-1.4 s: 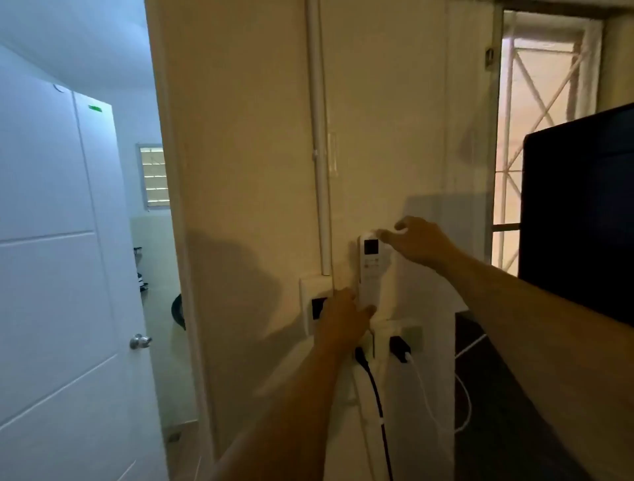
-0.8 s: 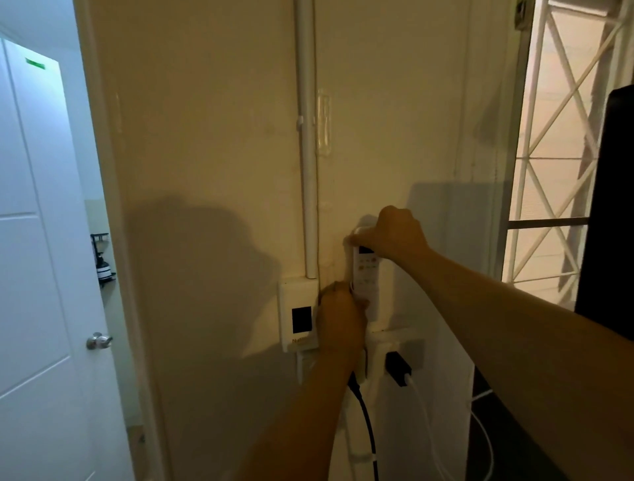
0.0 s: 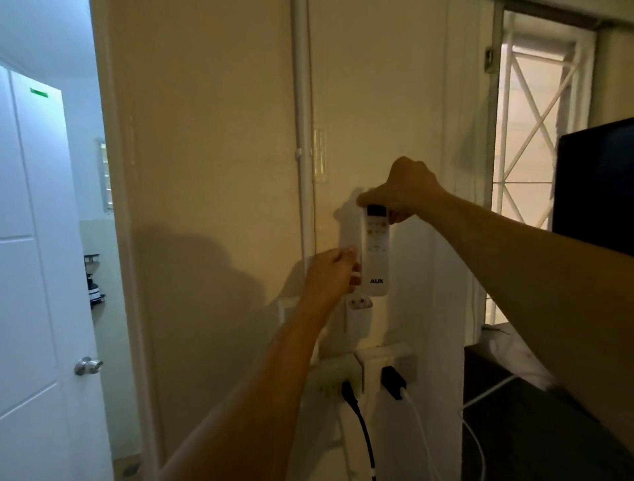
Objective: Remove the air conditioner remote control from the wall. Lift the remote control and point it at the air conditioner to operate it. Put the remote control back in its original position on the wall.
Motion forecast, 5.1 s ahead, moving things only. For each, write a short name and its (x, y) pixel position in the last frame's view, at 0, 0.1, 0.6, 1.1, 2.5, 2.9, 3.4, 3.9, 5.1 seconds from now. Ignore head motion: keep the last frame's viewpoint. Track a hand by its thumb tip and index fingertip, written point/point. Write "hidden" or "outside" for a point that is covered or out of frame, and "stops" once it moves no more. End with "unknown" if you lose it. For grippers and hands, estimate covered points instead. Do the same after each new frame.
white air conditioner remote control: (375, 246) (378, 250) (380, 213) (503, 69) outside outside outside outside (427, 61)
left hand: (357, 250)/(361, 258) (374, 258)/(371, 264) (379, 234)/(377, 228) (474, 115)/(447, 122) outside outside outside outside (429, 106)/(412, 113)
right hand: (357, 202)/(385, 201) (360, 203)/(389, 204) (395, 211)/(397, 213) (486, 118)/(470, 109) outside outside outside outside outside/(460, 8)

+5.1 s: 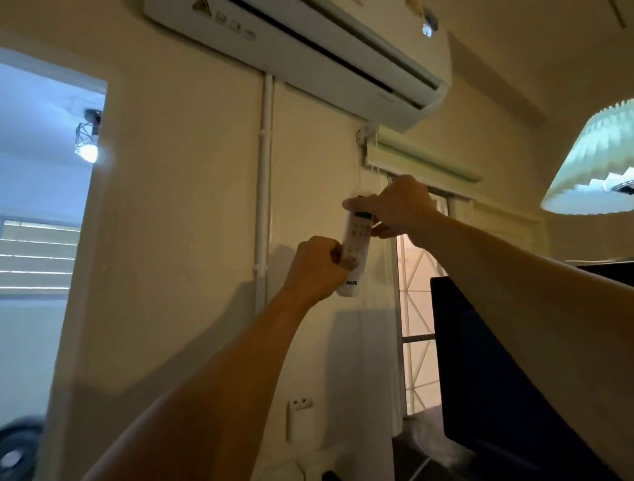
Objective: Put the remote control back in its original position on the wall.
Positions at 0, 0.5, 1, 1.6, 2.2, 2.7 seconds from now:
white air conditioner remote control: (356, 245) (317, 313) (306, 361) (306, 371) (304, 380) (304, 385)
left hand: (356, 257)/(345, 258) (314, 339)/(308, 333) (300, 382)/(296, 383) (302, 405)/(292, 405) (300, 407)/(291, 411) (300, 407)/(292, 412)
right hand: (341, 201)/(370, 207) (304, 286)/(328, 289) (296, 337)/(321, 341) (294, 346)/(319, 350) (291, 356)/(316, 358) (289, 362)/(315, 359)

